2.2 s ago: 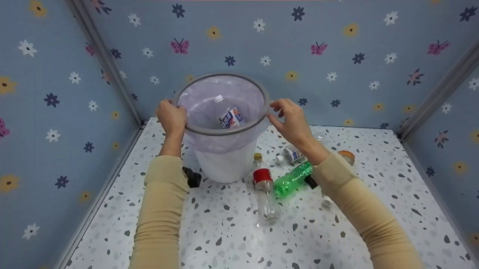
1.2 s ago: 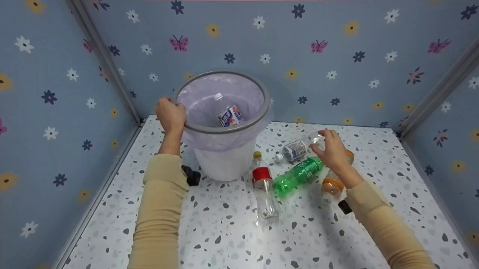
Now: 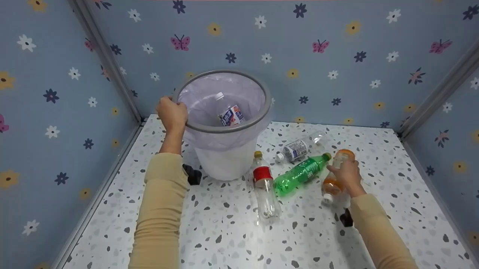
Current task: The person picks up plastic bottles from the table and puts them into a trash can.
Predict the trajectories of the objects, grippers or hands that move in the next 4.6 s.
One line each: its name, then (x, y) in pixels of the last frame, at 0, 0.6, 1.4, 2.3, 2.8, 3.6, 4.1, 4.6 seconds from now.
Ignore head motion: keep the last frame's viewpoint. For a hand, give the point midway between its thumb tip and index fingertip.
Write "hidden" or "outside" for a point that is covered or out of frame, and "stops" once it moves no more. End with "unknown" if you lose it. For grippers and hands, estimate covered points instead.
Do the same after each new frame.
orange-labeled plastic bottle: (337, 174) (341, 176) (342, 175) (343, 166) (336, 150) (312, 112) (289, 93) (255, 80)
right hand: (334, 158) (336, 166) (338, 173) (341, 161) (335, 146) (315, 111) (290, 92) (257, 82)

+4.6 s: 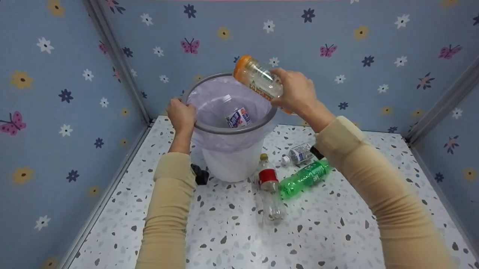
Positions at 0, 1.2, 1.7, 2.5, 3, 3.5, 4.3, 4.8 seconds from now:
orange-labeled plastic bottle: (264, 82) (235, 107) (231, 116) stops
right hand: (265, 84) (226, 99) (231, 92) (258, 98) (273, 117) (286, 135) (309, 153) (314, 163)

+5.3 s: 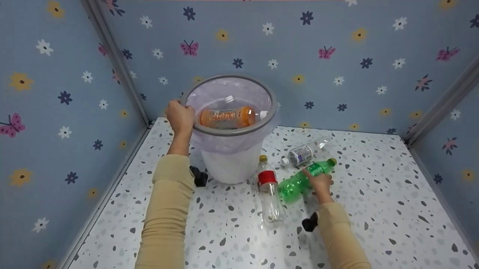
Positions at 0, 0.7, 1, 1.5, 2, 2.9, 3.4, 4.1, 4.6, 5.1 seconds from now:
green plastic soda bottle: (306, 180) (307, 180) (307, 181) (308, 180) (310, 172) (304, 146) (293, 123) (272, 90) (258, 79) (240, 84)
right hand: (312, 170) (312, 173) (312, 174) (312, 173) (314, 163) (307, 136) (296, 113) (274, 80) (258, 71) (238, 78)

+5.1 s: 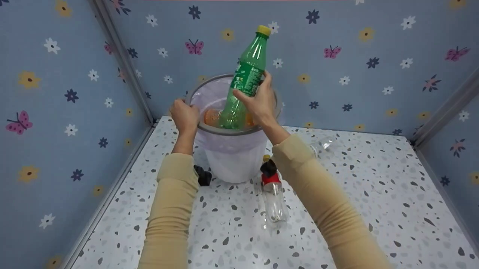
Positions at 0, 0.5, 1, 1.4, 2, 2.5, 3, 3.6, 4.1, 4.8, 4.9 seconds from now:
green plastic soda bottle: (245, 84) (227, 92) (216, 114) (222, 122) stops
right hand: (243, 77) (228, 98) (230, 103) (248, 108) (270, 136) (269, 156) (266, 167) (266, 174) (265, 180) (270, 174) (272, 172)

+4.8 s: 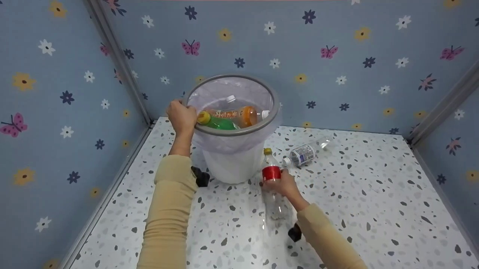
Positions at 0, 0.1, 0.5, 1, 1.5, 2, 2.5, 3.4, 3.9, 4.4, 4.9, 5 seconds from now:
clear bottle with red label and yellow cap: (274, 186) (276, 185) (283, 179) (293, 166) (304, 146) (302, 126) (290, 101) (255, 86) (249, 90) (244, 90) stops
right hand: (268, 174) (270, 172) (277, 165) (288, 154) (298, 136) (295, 115) (281, 92) (241, 79) (233, 89) (236, 87) (243, 87) (246, 87)

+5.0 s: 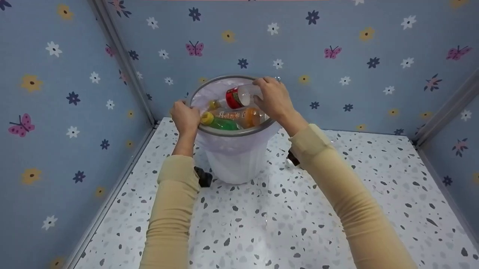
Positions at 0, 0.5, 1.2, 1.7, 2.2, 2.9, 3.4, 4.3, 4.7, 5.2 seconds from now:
clear water bottle with white cap: (293, 162) (293, 162) (293, 162) (293, 162) (293, 162) (293, 162) (293, 162) (310, 157) (309, 165) (310, 174)
right hand: (249, 88) (269, 97) (295, 123) (296, 139) (300, 149) (302, 150) (298, 148) (298, 153) (295, 162) (293, 171)

